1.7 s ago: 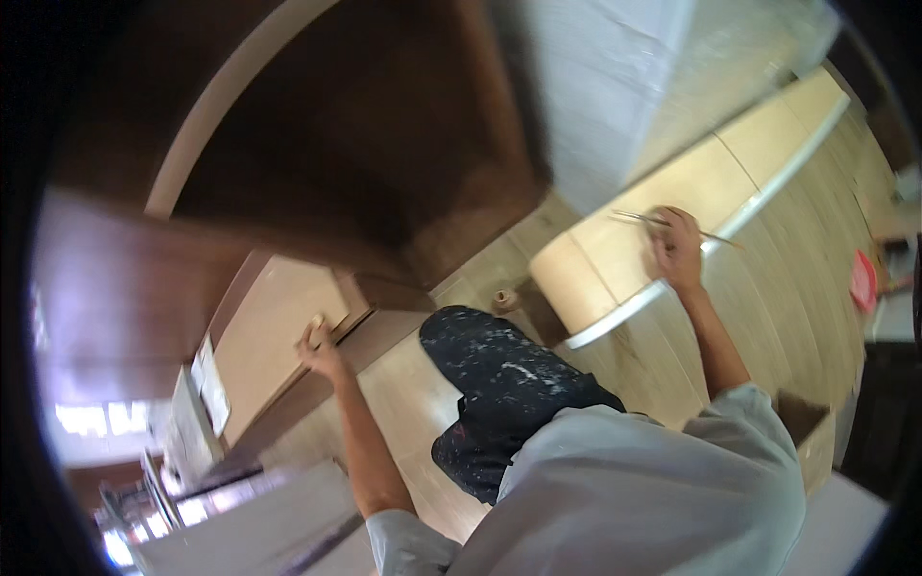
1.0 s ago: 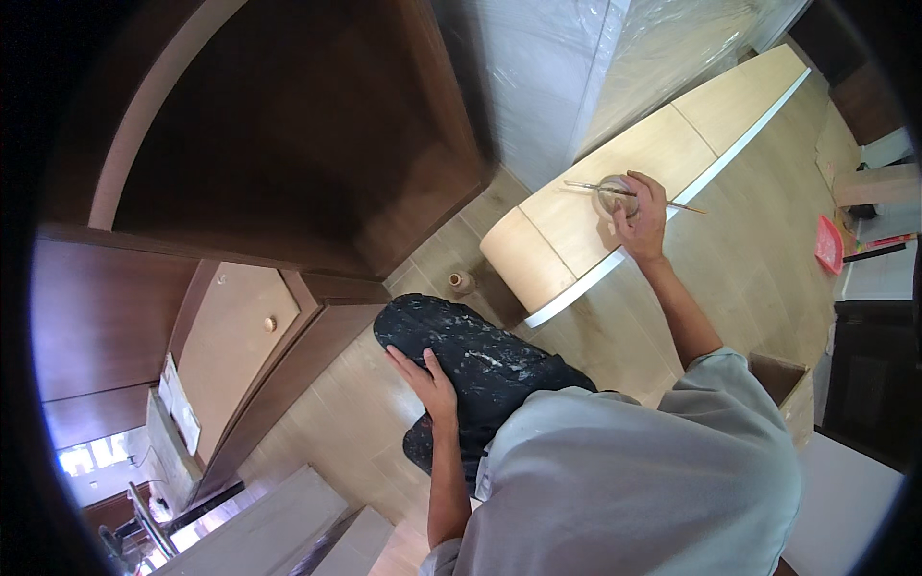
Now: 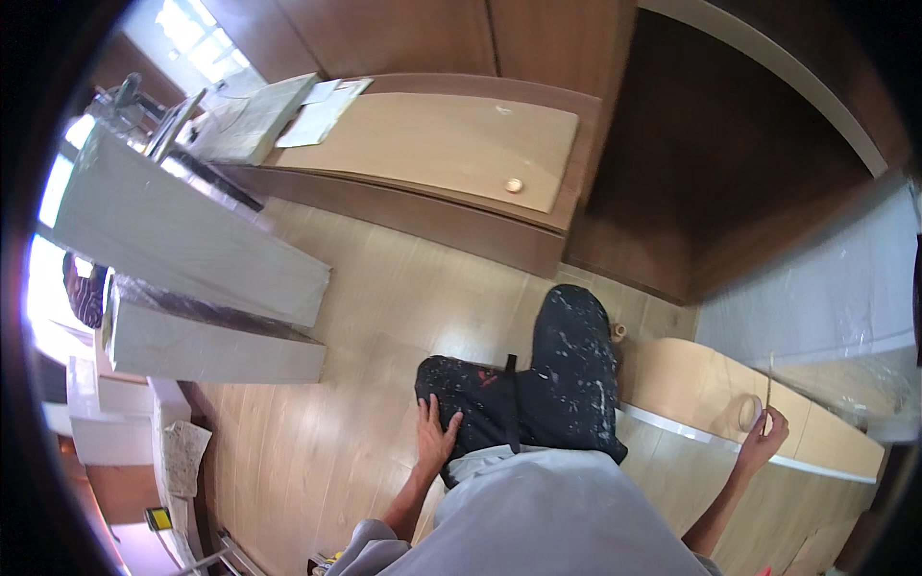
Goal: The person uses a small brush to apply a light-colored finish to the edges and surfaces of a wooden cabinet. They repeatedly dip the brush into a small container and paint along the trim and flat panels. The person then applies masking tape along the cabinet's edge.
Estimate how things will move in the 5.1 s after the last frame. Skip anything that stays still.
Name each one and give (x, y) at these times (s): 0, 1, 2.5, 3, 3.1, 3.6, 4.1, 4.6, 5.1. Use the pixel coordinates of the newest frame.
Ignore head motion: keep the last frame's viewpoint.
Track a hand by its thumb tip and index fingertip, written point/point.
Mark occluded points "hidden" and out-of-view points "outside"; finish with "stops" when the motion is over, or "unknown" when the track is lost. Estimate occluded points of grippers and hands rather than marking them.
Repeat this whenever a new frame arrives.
small thin paintbrush: (768, 396) (549, 134) (541, 170) stops
roll of masking tape: (745, 413) (745, 413) (745, 413) (750, 407) (754, 399) (726, 338) hidden hidden hidden
left hand: (460, 414)/(429, 393) (464, 404)/(437, 390) (437, 411)/(417, 397) (435, 415)/(416, 403) (433, 417)/(414, 406) (427, 484)/(421, 485) (455, 487)/(468, 469) (472, 532)/(489, 519) (460, 528)/(475, 516)
right hand: (763, 413)/(769, 407) (568, 154)/(558, 143) (683, 404)/(704, 390) (735, 419)/(745, 415) (735, 414)/(745, 410) (709, 356)/(725, 344) (537, 333)/(546, 318) (504, 348)/(513, 334) (510, 352)/(519, 338)

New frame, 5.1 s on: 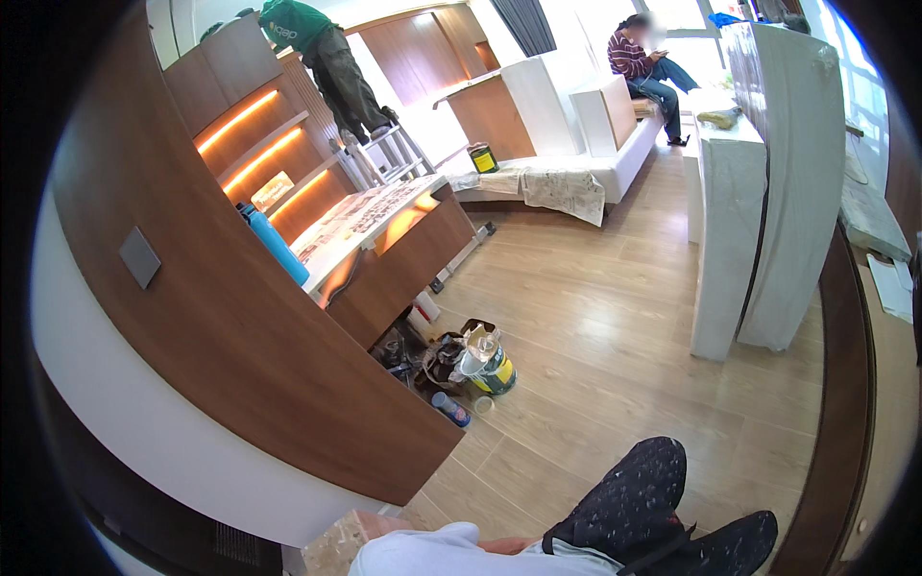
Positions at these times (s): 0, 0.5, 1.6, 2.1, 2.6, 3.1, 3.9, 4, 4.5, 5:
left hand: (567, 498)/(575, 512) (565, 510)/(570, 520) (618, 484)/(614, 475) (597, 418)/(585, 402) (602, 406)/(575, 396) (603, 408)/(581, 396) (745, 388)/(748, 380) (788, 443)/(799, 434) outside outside

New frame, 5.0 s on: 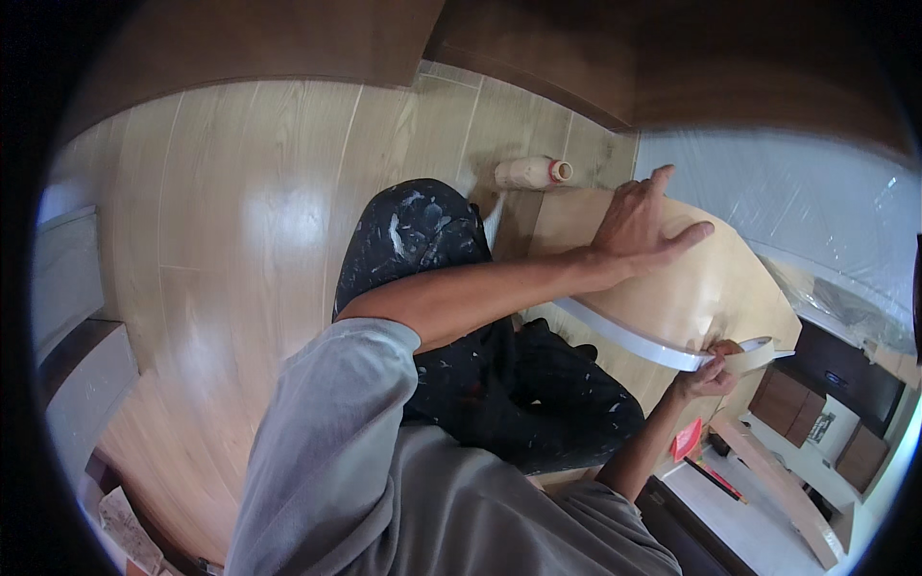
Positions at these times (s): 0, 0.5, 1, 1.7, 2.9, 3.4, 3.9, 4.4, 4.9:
roll of masking tape: (748, 354) (751, 354) (746, 382) (744, 385) (731, 380) (725, 360) (721, 352) (693, 368) (694, 355)
left hand: (703, 234)/(664, 171) (706, 247)/(670, 184) (693, 253)/(671, 184) (652, 236)/(611, 196) (679, 313)/(709, 253) (711, 310)/(738, 279) (719, 314)/(748, 299) (743, 329)/(763, 304) (742, 315)/(763, 285)
right hand: (722, 355)/(717, 348) (731, 371)/(722, 357) (717, 399)/(706, 376) (718, 396)/(707, 367) (708, 391)/(702, 357) (710, 371)/(705, 352) (706, 365)/(706, 349) (690, 368)/(695, 350) (690, 358)/(698, 338)

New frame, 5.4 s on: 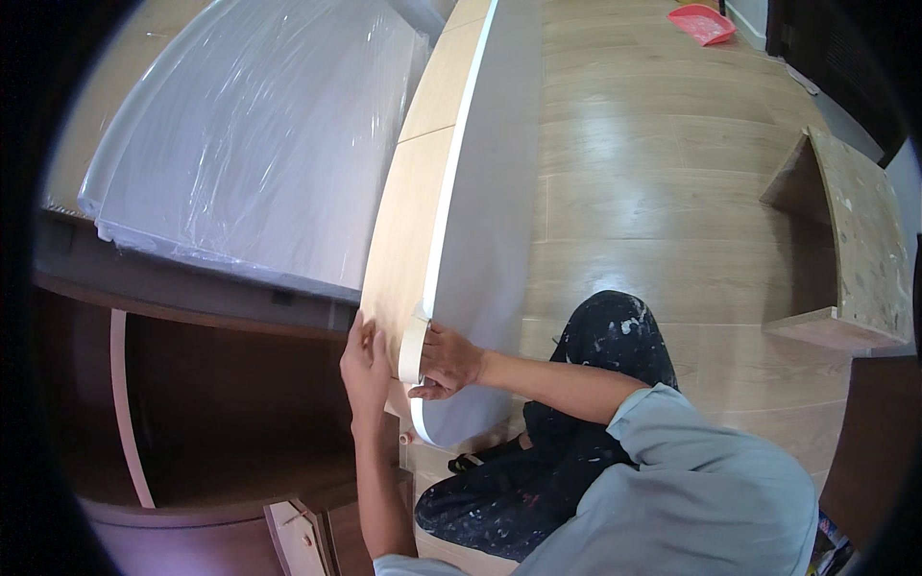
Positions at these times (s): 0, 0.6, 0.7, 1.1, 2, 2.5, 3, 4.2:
roll of masking tape: (413, 350) (431, 329) (432, 330) (431, 330) (502, 298) (688, 385) (688, 388) (679, 390)
left hand: (377, 334)/(364, 317) (461, 423)/(419, 425) (468, 424)/(434, 426) (492, 413)/(478, 417) (464, 428)/(461, 431) (424, 422)/(419, 431) (428, 402)/(406, 406) (439, 320)/(416, 323)
right hand: (412, 394)/(398, 361) (417, 382)/(416, 356) (418, 381)/(416, 355) (419, 373)/(420, 350) (491, 346)/(490, 332) (649, 412)/(658, 404) (646, 415)/(654, 406) (642, 412)/(649, 406)

